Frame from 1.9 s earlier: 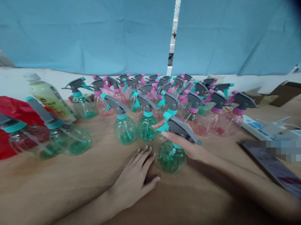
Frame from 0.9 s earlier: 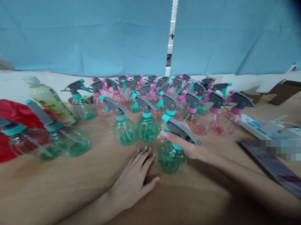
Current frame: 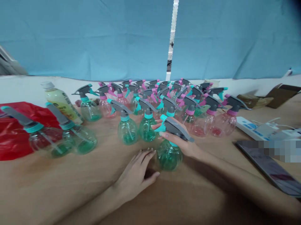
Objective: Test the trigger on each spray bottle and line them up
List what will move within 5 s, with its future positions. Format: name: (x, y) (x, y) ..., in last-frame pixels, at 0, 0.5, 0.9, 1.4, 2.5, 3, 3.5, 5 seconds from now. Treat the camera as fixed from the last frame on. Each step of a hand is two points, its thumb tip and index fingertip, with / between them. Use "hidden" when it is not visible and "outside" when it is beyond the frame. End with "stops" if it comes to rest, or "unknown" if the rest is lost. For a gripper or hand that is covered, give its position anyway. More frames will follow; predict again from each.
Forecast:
green spray bottle with grey and teal trigger: (170, 148) (137, 157) (99, 161) (101, 137) (103, 128) stops
green spray bottle with grey and teal trigger: (127, 125) (127, 125) (127, 125) (124, 128) (133, 141) (152, 158) (176, 158) (170, 148)
left hand: (157, 171)/(156, 153) (138, 181)/(130, 154) (108, 172)/(97, 155) (104, 146)/(93, 135) (111, 153)/(99, 135) (158, 187)/(144, 152) (187, 190)/(172, 152) (160, 170)/(156, 150)
right hand: (162, 136)/(158, 127) (120, 148)/(118, 137) (71, 159)/(77, 138) (102, 116)/(107, 102) (115, 127)/(122, 115) (134, 153)/(140, 141) (166, 161)/(161, 141) (159, 130)/(159, 133)

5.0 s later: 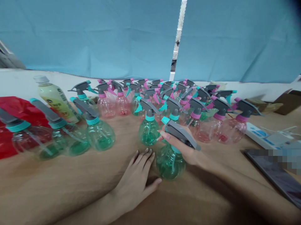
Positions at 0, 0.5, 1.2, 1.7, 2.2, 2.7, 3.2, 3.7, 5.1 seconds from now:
right hand: (162, 135)/(162, 138) (163, 137)/(161, 138) (163, 139)/(159, 134) (163, 139)/(158, 134) (163, 138)/(159, 135) (163, 136)/(163, 137) (164, 135)/(165, 139) (164, 139)/(158, 130) (164, 141)/(158, 127)

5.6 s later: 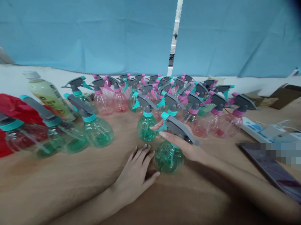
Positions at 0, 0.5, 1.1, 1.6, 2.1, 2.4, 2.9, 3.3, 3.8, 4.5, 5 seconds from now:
right hand: (162, 135)/(158, 131) (162, 132)/(161, 133) (161, 134)/(159, 133) (161, 136)/(156, 130) (161, 135)/(156, 130) (161, 136)/(156, 130) (162, 135)/(158, 131) (163, 132)/(160, 133) (163, 132)/(164, 135) (162, 135)/(160, 131) (163, 135)/(159, 131)

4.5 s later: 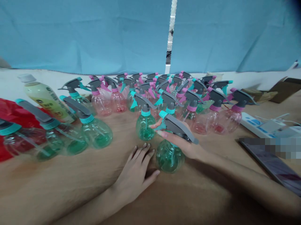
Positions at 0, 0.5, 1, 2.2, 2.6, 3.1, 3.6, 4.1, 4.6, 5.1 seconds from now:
green spray bottle with grey and teal trigger: (170, 148) (170, 148) (171, 148) (172, 149) (173, 149) (173, 150) (146, 157) (117, 143) (120, 125) (120, 121)
left hand: (158, 171)/(155, 153) (158, 171)/(156, 153) (158, 171)/(156, 153) (158, 170)/(156, 152) (157, 170)/(155, 152) (160, 173)/(157, 150) (150, 173)/(138, 149) (124, 153)/(112, 138) (123, 133)/(112, 120) (123, 132)/(113, 116)
right hand: (160, 134)/(158, 130) (160, 134)/(157, 130) (160, 135)/(157, 130) (161, 133)/(163, 138) (161, 135)/(159, 134) (160, 137)/(154, 131) (124, 146)/(123, 134) (105, 142)/(109, 121) (132, 103)/(139, 93) (134, 103)/(137, 96)

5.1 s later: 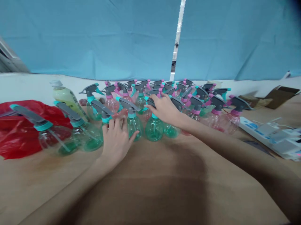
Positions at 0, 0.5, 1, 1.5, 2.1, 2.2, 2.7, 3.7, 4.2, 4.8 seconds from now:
green spray bottle with grey and teal trigger: (154, 122) (157, 135) (176, 160) (196, 157) (197, 146) (194, 144) (191, 141) stops
left hand: (137, 130)/(129, 116) (151, 163)/(141, 140) (182, 184)/(168, 150) (203, 185)/(186, 149) (180, 167)/(173, 142) (177, 166)/(170, 142) (176, 164)/(172, 145) (176, 163)/(172, 146) stops
right hand: (147, 105)/(149, 99) (149, 117)/(151, 109) (174, 154)/(172, 142) (199, 156)/(190, 134) (191, 131)/(187, 129) (188, 129)/(184, 128) (185, 127)/(185, 129) (187, 128)/(182, 127) (187, 129)/(181, 126) (186, 127)/(180, 125)

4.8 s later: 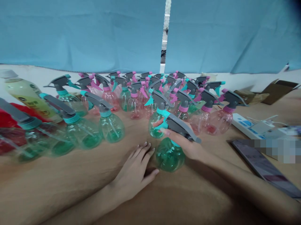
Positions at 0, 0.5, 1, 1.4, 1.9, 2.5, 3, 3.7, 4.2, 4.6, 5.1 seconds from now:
right hand: (163, 132)/(158, 128) (162, 133)/(156, 125) (163, 133)/(158, 126) (163, 132)/(159, 129) (163, 131)/(162, 134) (164, 134)/(159, 130) (164, 134)/(158, 130) (162, 138)/(156, 123) (162, 137)/(156, 128) (161, 132)/(158, 131) (163, 132)/(161, 135)

